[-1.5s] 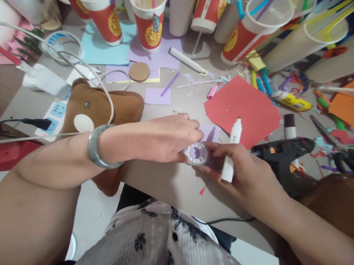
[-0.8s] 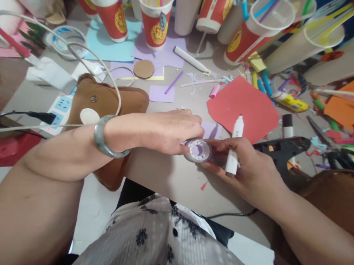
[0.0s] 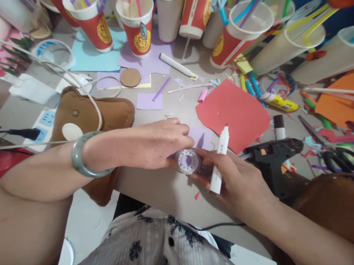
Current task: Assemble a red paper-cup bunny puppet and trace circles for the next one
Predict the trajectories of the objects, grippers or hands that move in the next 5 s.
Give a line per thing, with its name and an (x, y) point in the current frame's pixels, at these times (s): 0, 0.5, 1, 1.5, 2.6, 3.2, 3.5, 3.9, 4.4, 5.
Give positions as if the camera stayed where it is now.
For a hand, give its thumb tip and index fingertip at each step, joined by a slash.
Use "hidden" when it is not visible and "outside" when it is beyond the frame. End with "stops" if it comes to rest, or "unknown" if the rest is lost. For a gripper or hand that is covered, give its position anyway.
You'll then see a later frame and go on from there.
white marker pen: (220, 160) (220, 159) (239, 173) (261, 215) (212, 188) (219, 168) (219, 167) (213, 194) (199, 195) (200, 184)
left hand: (181, 158)/(178, 156) (186, 166)/(186, 155) (181, 164)/(185, 154) (179, 164)/(182, 154) (182, 164)/(183, 156) (185, 163)/(183, 154) (183, 164)/(183, 155) (183, 164)/(185, 156) (183, 164)/(185, 155) (180, 160)/(185, 156)
right hand: (200, 169)/(190, 157) (199, 169)/(194, 158) (225, 187)/(202, 167) (218, 193)/(206, 181) (199, 178)/(193, 181) (202, 165)/(201, 169) (204, 162)/(205, 171) (200, 187)/(191, 183) (196, 192)/(182, 181) (190, 177)/(195, 184)

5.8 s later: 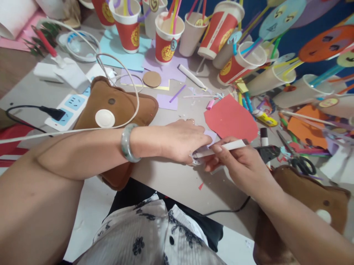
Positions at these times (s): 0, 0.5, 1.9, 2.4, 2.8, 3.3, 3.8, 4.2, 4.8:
white marker pen: (221, 149) (251, 164) (246, 151) (237, 145) (231, 143) (227, 144) (215, 150) stops
clear tape roll: (199, 155) (200, 155) (197, 156) (196, 112) (187, 102) (193, 104) (186, 100) stops
left hand: (192, 157)/(197, 151) (192, 157)/(194, 150) (190, 159)/(193, 149) (193, 118)/(197, 102) (185, 106)/(189, 91) (186, 107)/(196, 102) (189, 135)/(185, 129) (186, 134)/(185, 130) (186, 130)/(189, 131)
right hand: (211, 144)/(207, 163) (230, 159)/(227, 160) (230, 154)/(224, 142) (217, 150)/(220, 143) (211, 151)/(214, 142) (209, 151)/(210, 145) (212, 158)/(201, 152) stops

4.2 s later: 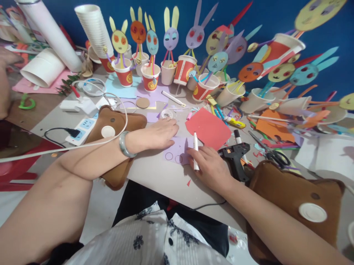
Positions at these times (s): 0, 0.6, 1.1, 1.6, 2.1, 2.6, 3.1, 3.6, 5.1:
left hand: (172, 140)/(171, 137) (172, 137)/(174, 138) (169, 137)/(173, 138) (168, 135)/(170, 138) (167, 135)/(169, 138) (167, 135)/(168, 138) (167, 134)/(168, 138) (157, 114)/(161, 115) (170, 143)/(166, 147)

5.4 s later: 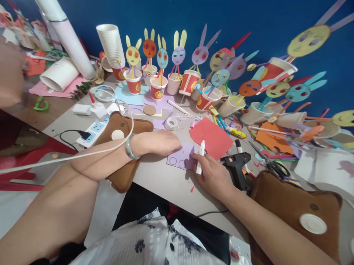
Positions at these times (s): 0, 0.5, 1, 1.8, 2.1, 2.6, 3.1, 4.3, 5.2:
white marker pen: (201, 158) (274, 136) (294, 134) (230, 104) (258, 121) (239, 148) (241, 148) (225, 166) (210, 122)
purple paper with traced circles: (180, 157) (180, 157) (180, 157) (180, 143) (178, 135) (169, 132) stops
small yellow paper piece: (213, 111) (213, 111) (213, 111) (214, 112) (223, 122) (194, 145) (199, 150) (193, 169) (193, 160)
left hand: (172, 148)/(169, 153) (173, 145)/(167, 151) (169, 140)/(167, 146) (170, 140)/(168, 144) (173, 135)/(172, 138) (194, 148)/(195, 147) (198, 148)/(193, 147) (180, 160)/(176, 164) (180, 168)/(175, 165)
right hand: (197, 164)/(191, 157) (236, 144)/(251, 128) (261, 137)/(279, 127) (221, 110)/(216, 110) (231, 123)/(246, 115) (206, 148)/(228, 150) (207, 151)/(234, 146) (206, 167)/(214, 166) (193, 136)/(199, 128)

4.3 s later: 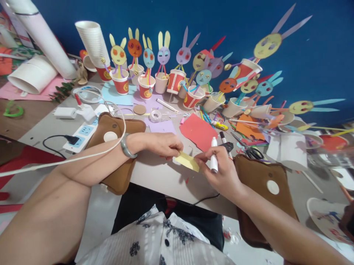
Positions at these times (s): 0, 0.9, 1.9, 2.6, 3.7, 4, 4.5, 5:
white marker pen: (214, 155) (198, 118) (236, 120) (205, 142) (200, 145) stops
small yellow paper piece: (188, 161) (186, 154) (187, 152) hidden (176, 151) (176, 152) (175, 152) hidden
yellow glue stick with white cap: (220, 126) hidden (224, 119) (190, 144) (185, 147) stops
left hand: (175, 155)/(171, 159) (175, 163)/(170, 160) (175, 163)/(173, 159) unknown
right hand: (198, 159)/(206, 157) (184, 131)/(189, 124) (220, 122)/(232, 119) (186, 148)/(199, 144) (183, 152)/(193, 146) stops

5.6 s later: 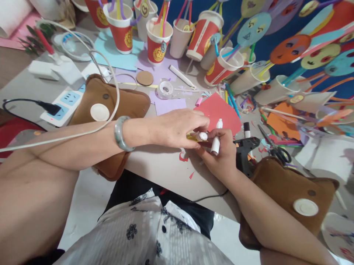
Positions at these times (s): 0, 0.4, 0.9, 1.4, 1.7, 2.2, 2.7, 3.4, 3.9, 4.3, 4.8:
white marker pen: (217, 137) (218, 137) (217, 137) (217, 136) (217, 136) (225, 137) (213, 149) (196, 165) (195, 162) (198, 163) (203, 162)
right hand: (192, 141)/(209, 138) (193, 144)/(208, 137) (196, 144)/(206, 138) (196, 144)/(207, 138) (196, 144)/(206, 137) (202, 141)/(214, 137) unknown

